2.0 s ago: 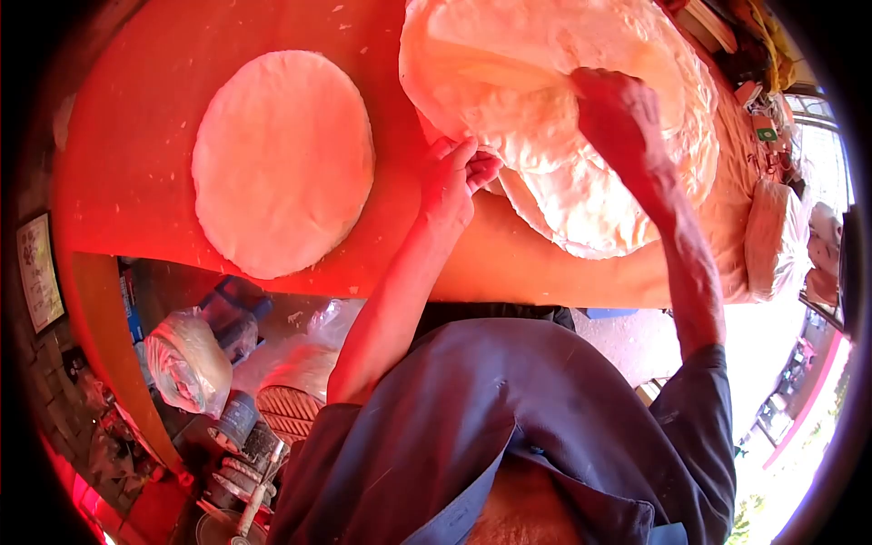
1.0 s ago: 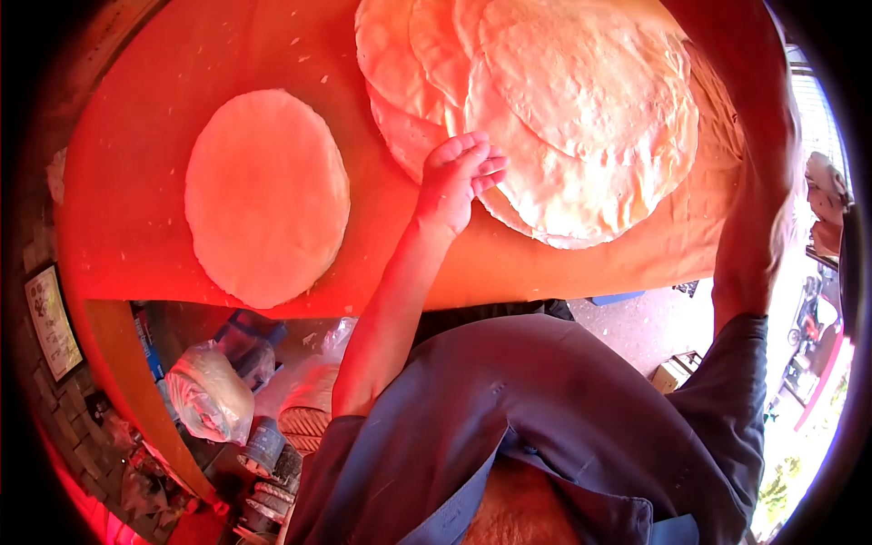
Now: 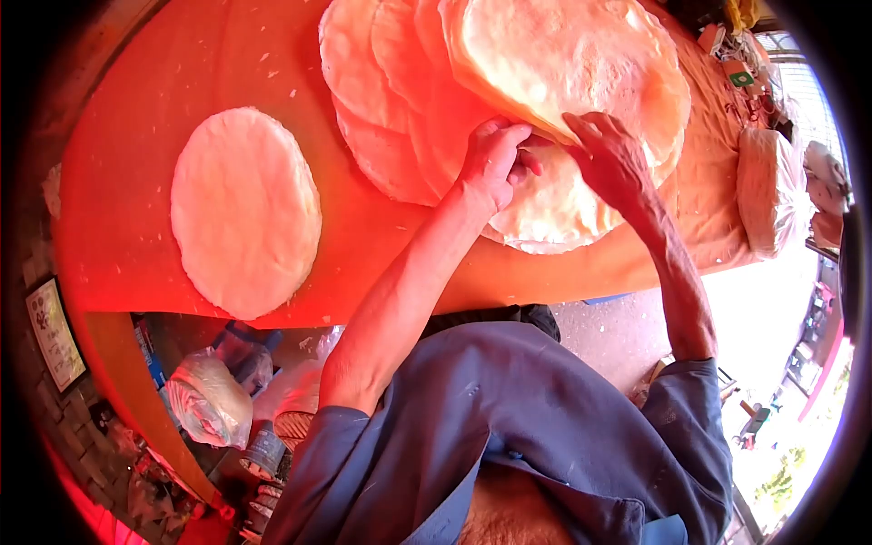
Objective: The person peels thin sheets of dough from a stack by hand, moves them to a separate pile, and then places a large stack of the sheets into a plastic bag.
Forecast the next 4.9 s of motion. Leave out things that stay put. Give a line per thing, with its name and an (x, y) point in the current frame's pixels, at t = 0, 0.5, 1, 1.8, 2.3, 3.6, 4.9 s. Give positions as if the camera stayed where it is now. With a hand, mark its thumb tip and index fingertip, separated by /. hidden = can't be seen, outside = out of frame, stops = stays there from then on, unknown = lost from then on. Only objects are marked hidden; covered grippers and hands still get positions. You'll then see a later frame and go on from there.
first bunch of thin round dough sheets: (565, 61) (642, 46) (548, 122) (561, 161) (575, 162) (567, 164) (643, 170)
left hand: (527, 126)/(536, 126) (476, 182)/(478, 178) (493, 212)/(500, 205) (480, 197)/(490, 176) (509, 228)/(519, 194) (501, 222)/(509, 194) (483, 183)/(501, 172)
right hand: (576, 147)/(570, 118) (683, 94)/(664, 60) (582, 219)/(569, 200) (576, 279)/(582, 227) (540, 248)/(560, 210) (509, 248)/(527, 216) (675, 200)/(675, 183)

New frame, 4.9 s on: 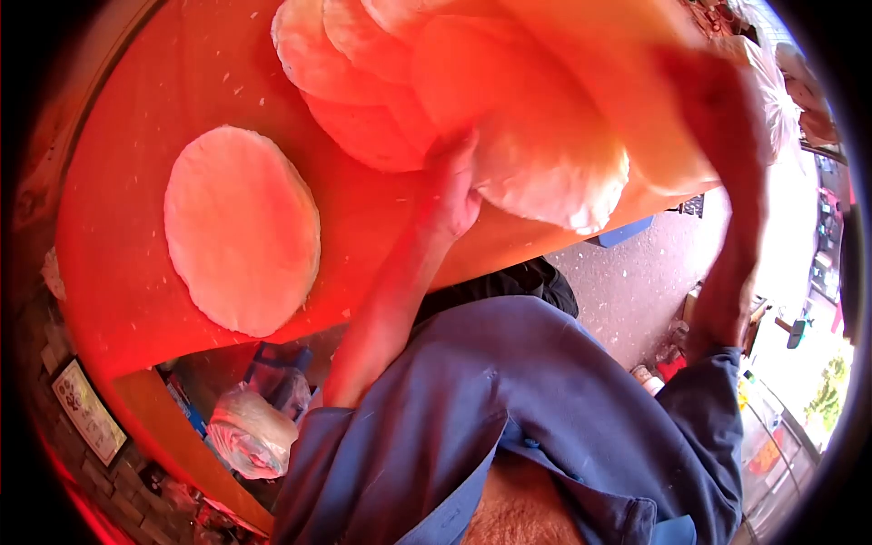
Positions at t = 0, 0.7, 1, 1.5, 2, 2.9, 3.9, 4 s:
first bunch of thin round dough sheets: (620, 68) (689, 82) (708, 87) (490, 85) (476, 135) (451, 126) (439, 104) (436, 105)
left hand: (467, 124)/(483, 113) (409, 134)/(388, 99) (438, 55)/(435, 45) (358, 115)/(373, 112) (361, 155)/(381, 137) (294, 162)/(311, 138) (342, 162)/(335, 144) (341, 161)/(323, 146)
right hand: (660, 88)/(655, 73) (764, 90)/(755, 68) (777, 111)/(771, 99) (523, 173)/(517, 171) (464, 254)/(470, 230) (626, 44)/(608, 20) (560, 53)/(560, 48) (556, 58)/(555, 55)

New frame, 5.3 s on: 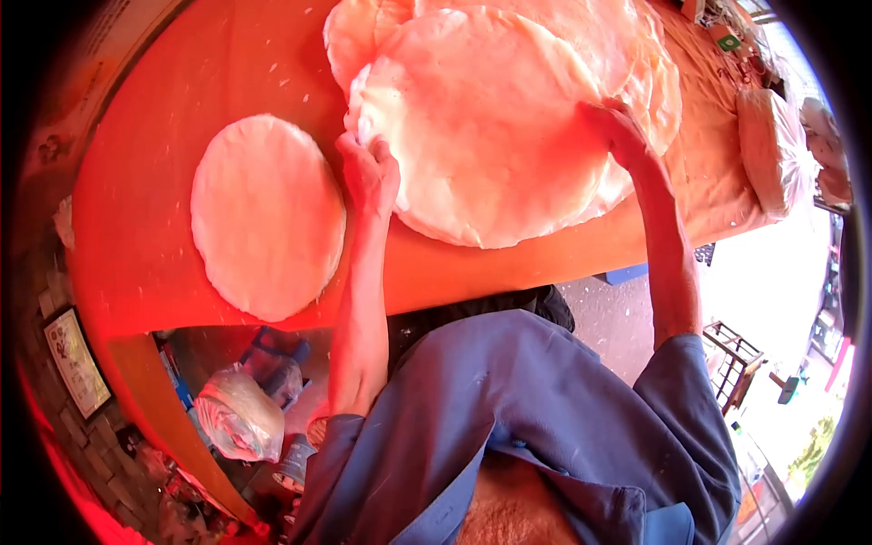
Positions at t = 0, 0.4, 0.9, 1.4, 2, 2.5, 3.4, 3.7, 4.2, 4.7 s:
first bunch of thin round dough sheets: (484, 127) (485, 134) (250, 215) (263, 229) (264, 218) stops
left hand: (376, 137)/(359, 135) (375, 155)/(362, 128) (183, 270)/(180, 258) (210, 287)/(208, 280) (206, 306)/(198, 306) (345, 236)/(337, 220) (501, 104)/(503, 99) (509, 99)/(510, 95) (511, 101)/(504, 93) (519, 85)/(518, 95)
right hand: (590, 104)/(594, 103) (608, 79)/(605, 70) (295, 99)/(300, 107) (286, 150)/(292, 119) (491, 108)/(501, 69) (576, 90)/(568, 68) (584, 88)/(576, 71) (581, 68)/(565, 54) (591, 72)/(580, 59) (577, 90)/(570, 60)

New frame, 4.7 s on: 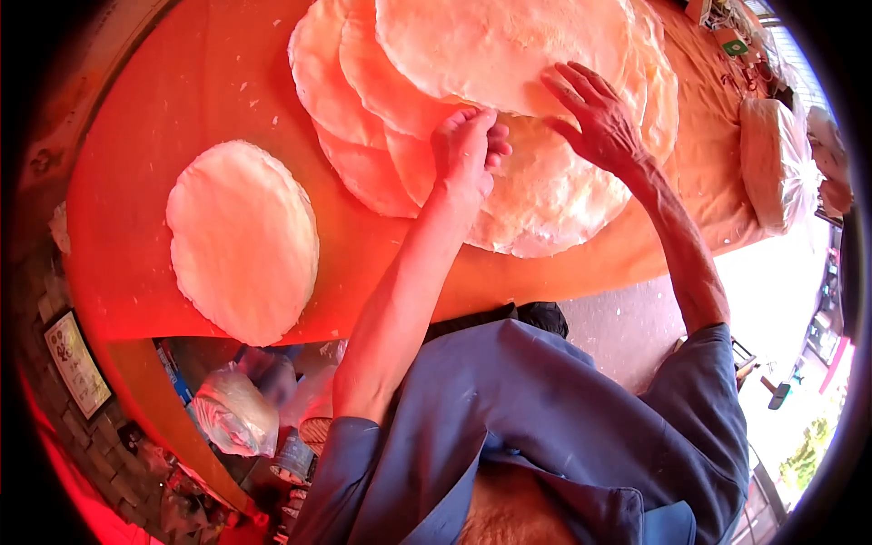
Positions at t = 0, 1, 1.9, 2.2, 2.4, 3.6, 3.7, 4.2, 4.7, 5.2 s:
second bunch of thin round dough sheets: (497, 44) (469, 48) (495, 58) (511, 78) (519, 83) (519, 76) (518, 86) (570, 43) (624, 29) (512, 48)
left hand: (490, 109)/(489, 119) (428, 137)/(429, 133) (471, 172)/(474, 168) (497, 168)/(499, 171) (507, 164)/(513, 162) (478, 165)/(483, 161) (474, 160)/(481, 153) (463, 169)/(470, 160) (468, 159)/(468, 148) (440, 137)/(440, 133)
right hand: (556, 111)/(549, 77) (545, 107)/(526, 95) (557, 112)/(544, 106) (576, 137)/(563, 124) (578, 148)/(567, 126) (546, 144)/(531, 131) (525, 160)/(519, 138) (616, 81)/(593, 50) outside (550, 111)/(544, 109)

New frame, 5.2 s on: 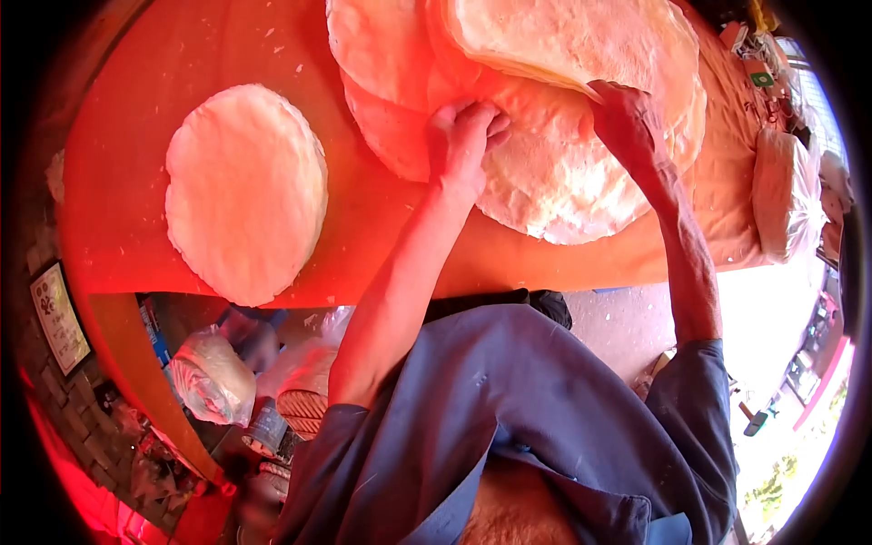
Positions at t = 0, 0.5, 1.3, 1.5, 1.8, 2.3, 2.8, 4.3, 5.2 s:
second bunch of thin round dough sheets: (565, 34) (575, 29) (570, 36) (569, 39) (566, 46) (562, 86) (691, 111) (529, 111) (530, 216)
left hand: (487, 103)/(486, 101) (461, 73)/(475, 81) (488, 63)/(490, 55) (503, 73)/(506, 62) (537, 98)/(542, 74) (551, 162)/(551, 138) (499, 181)/(495, 160) (436, 216)/(429, 232) (383, 221)/(407, 207)
right hand: (599, 99)/(593, 97) (620, 70)/(620, 68) (582, 89)/(582, 86) (572, 92)/(578, 91) (537, 111)/(567, 69) (544, 155)/(571, 147) unknown

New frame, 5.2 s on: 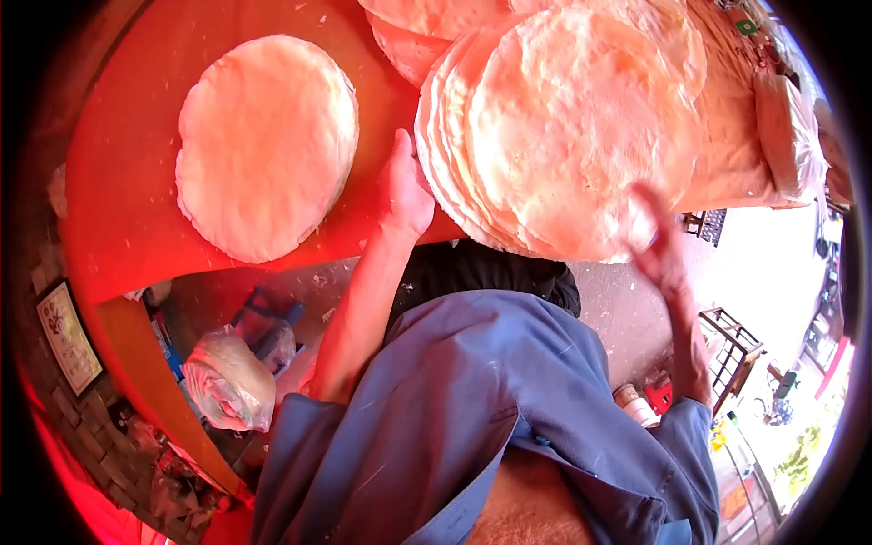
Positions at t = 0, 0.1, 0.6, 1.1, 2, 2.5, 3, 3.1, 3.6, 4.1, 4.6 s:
second bunch of thin round dough sheets: (565, 134) (564, 133) (540, 133) (550, 97) (497, 99) (297, 104) (260, 153) (260, 152) (259, 144) stops
thin round wrinkled dough sheet: hidden hidden hidden hidden hidden hidden (600, 18) (600, 18) (600, 18) outside (580, 8)
left hand: (422, 134)/(445, 123) (435, 135)/(446, 124) (440, 137)/(452, 124) (416, 122)/(472, 113) (395, 125)/(394, 114) (185, 173)/(186, 159) (190, 231)/(186, 228) (195, 228)/(195, 222) (191, 230)/(179, 227) (386, 95)/(384, 78) (528, 54)/(523, 56)
right hand: (622, 232)/(639, 191) (674, 171)/(690, 155) (621, 148)/(660, 117) (522, 190)/(523, 153) (618, 87)/(617, 80) outside (323, 65)/(343, 40) (320, 68)/(339, 38) (539, 73)/(551, 28) (686, 29)/(678, 17) (576, 94)/(582, 61)

